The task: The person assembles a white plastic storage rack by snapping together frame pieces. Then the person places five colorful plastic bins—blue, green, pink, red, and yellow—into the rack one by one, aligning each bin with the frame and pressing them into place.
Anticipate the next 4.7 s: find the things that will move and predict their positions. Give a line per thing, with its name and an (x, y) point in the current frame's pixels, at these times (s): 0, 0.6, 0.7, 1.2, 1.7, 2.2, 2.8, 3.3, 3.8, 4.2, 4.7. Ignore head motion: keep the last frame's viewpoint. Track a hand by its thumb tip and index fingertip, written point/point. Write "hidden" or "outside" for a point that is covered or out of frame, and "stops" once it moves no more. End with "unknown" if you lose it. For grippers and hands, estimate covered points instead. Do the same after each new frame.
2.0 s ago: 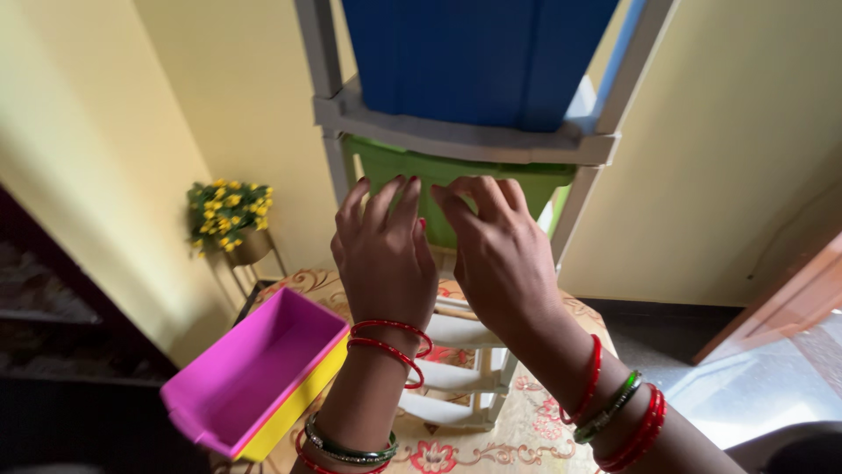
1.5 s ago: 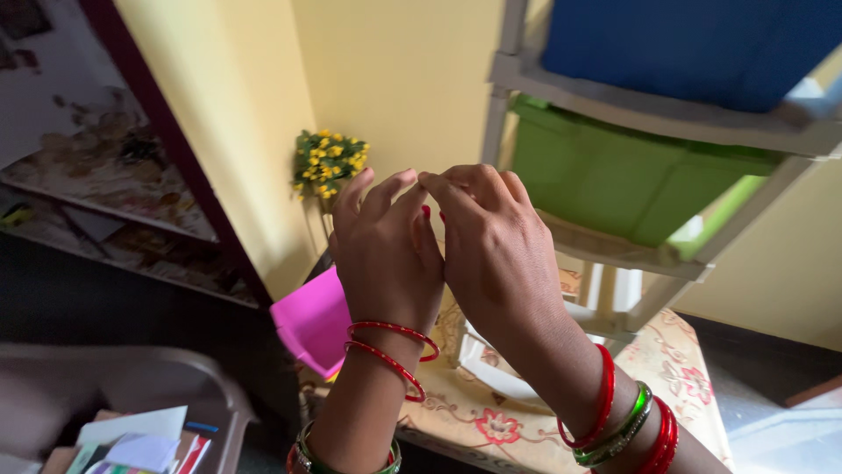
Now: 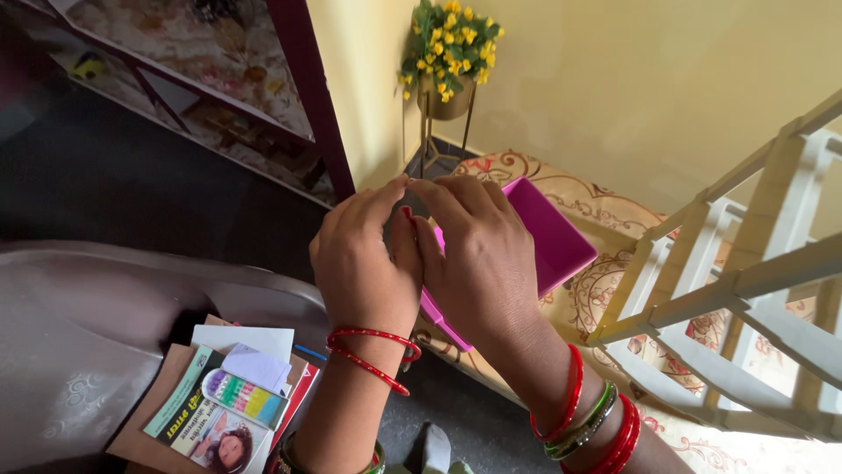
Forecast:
pink plastic bin: (533, 250) (533, 250) (533, 250) (479, 244) (500, 248) (464, 243) (464, 257) (483, 266) (486, 273) (471, 268) (494, 227)
red plastic bin: hidden hidden hidden hidden hidden (401, 234) (439, 269) (455, 272) (451, 273) (432, 262) (421, 231)
yellow plastic bin: hidden hidden hidden hidden hidden (420, 317) (407, 278) (420, 277) (415, 280) (398, 255) (405, 238)
left hand: (398, 212)/(399, 181) (393, 236)/(395, 223) (395, 251)/(397, 238) (402, 296)/(386, 283) (413, 285)/(424, 287) (403, 257)/(409, 268) (441, 216)/(436, 227) (461, 224)/(453, 236) (459, 231)/(452, 242) (454, 244)/(423, 239) (434, 253)/(424, 247)
right hand: (417, 221)/(415, 181) (402, 241)/(402, 216) (403, 254)/(405, 236) (407, 288)/(410, 275) (419, 286)/(426, 281) (410, 262)/(417, 258) (442, 230)/(440, 228) (469, 239)/(472, 234) (482, 246)/(483, 243) (460, 236)/(476, 229) (445, 260)/(452, 234)

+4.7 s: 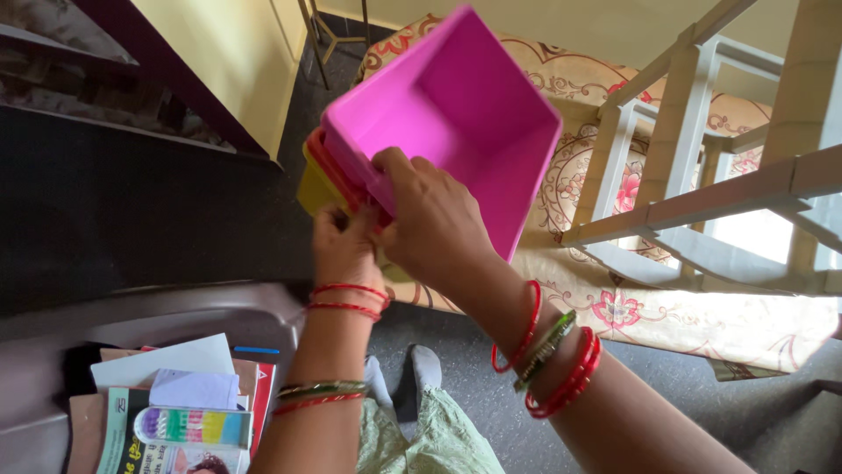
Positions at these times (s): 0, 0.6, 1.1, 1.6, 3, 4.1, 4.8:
pink plastic bin: (454, 138) (438, 172) (445, 169) (458, 175) outside hidden outside
red plastic bin: (335, 171) hidden hidden hidden hidden (440, 228) (440, 228)
yellow plastic bin: (320, 184) hidden hidden hidden hidden (406, 287) (406, 287)
left hand: (369, 200)/(352, 192) (402, 267)/(387, 249) (332, 262)/(362, 246) (408, 234)/(397, 234) outside outside outside
right hand: (388, 220)/(384, 170) (419, 289)/(411, 277) (439, 284)/(432, 274) (443, 294)/(432, 264) unknown

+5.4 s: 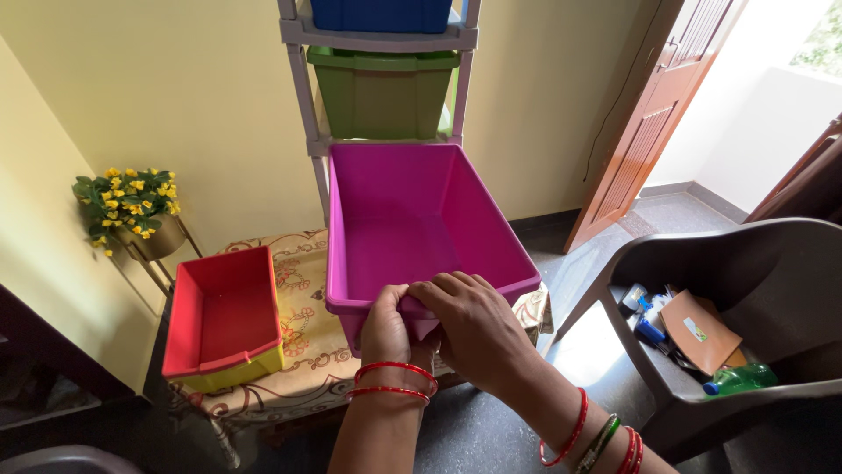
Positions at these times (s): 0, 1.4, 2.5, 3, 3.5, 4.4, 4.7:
pink plastic bin: (414, 230) (415, 241) (406, 221) (405, 204) (398, 184) (380, 164) (379, 161)
left hand: (403, 284)/(415, 284) (400, 297)/(411, 299) (391, 257)/(408, 262) (390, 240)/(402, 244) (376, 215)/(386, 220) (370, 189)/(350, 180) (369, 184)/(343, 169)
right hand: (431, 331)/(412, 289) (434, 350)/(417, 302) (420, 311)/(402, 258) (414, 287)/(399, 238) (406, 241)/(391, 209) (395, 195)/(378, 180) (391, 189)/(374, 169)

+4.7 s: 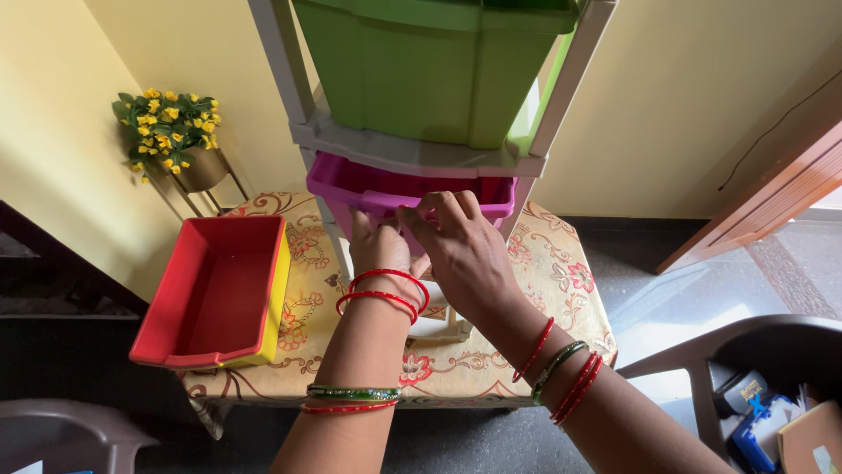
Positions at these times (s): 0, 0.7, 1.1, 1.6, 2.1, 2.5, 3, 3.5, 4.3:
red plastic bin: (213, 292) (213, 292) (213, 292) (213, 292) (213, 292) (213, 292) (213, 292) (213, 292) (246, 294)
left hand: (397, 217)/(366, 181) (399, 189)/(363, 179) (408, 191)/(368, 177) (399, 226)/(362, 191) (235, 323)/(191, 265) (117, 359)/(70, 301) (111, 326)/(77, 298) (156, 334)/(155, 316) (219, 362)/(221, 367)
right hand: (424, 243)/(403, 208) (440, 219)/(416, 184) (450, 217)/(428, 183) (415, 236)/(394, 209) (187, 345)/(152, 321) (34, 417)/outside (57, 348)/(26, 321) (126, 333)/(106, 308) (209, 372)/(201, 343)

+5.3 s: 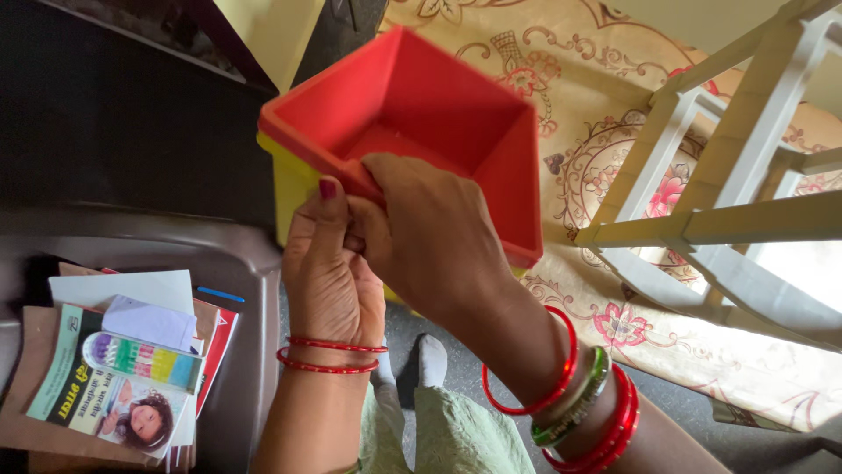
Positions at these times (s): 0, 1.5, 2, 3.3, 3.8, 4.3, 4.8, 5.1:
red plastic bin: (421, 145) (475, 138) (489, 174) (508, 228) (519, 207) (534, 204) (535, 210) (537, 212)
yellow plastic bin: (300, 198) (343, 170) (359, 177) (419, 196) (439, 159) (472, 149) (478, 160) (481, 173)
left hand: (325, 192)/(343, 195) (381, 84)/(387, 133) (409, 60)/(396, 129) (524, 116)/(484, 160) (553, 92)/(501, 140) (583, 105)/(523, 140) (583, 122)/(520, 152) (546, 152)/(522, 159)
right hand: (355, 196)/(377, 193) (411, 123)/(417, 161) (434, 130)/(432, 168) (486, 186)/(499, 178) (508, 157)/(489, 168) (552, 152)/(545, 149) (543, 157)/(552, 142) (542, 162)/(546, 143)

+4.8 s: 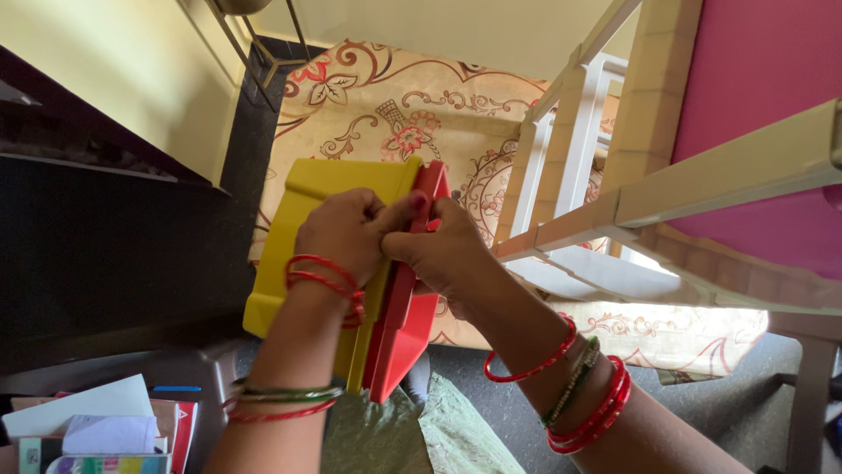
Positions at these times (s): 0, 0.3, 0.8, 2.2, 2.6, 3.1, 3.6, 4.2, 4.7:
red plastic bin: (408, 283) (405, 288) (389, 297) (339, 211) (346, 222) (343, 305) outside outside outside
yellow plastic bin: (322, 263) (322, 277) (293, 302) (331, 317) (286, 415) stops
left hand: (417, 202)/(380, 234) (388, 237)/(373, 246) (334, 245)/(307, 257) (292, 301)/(312, 297) (156, 273)/(256, 229) (258, 388)/(241, 315) outside outside outside
right hand: (387, 242)/(406, 219) (379, 252)/(397, 223) (325, 264)/(370, 233) (342, 308)/(312, 283) (346, 333)/(306, 314) (343, 468)/(293, 444) outside outside outside

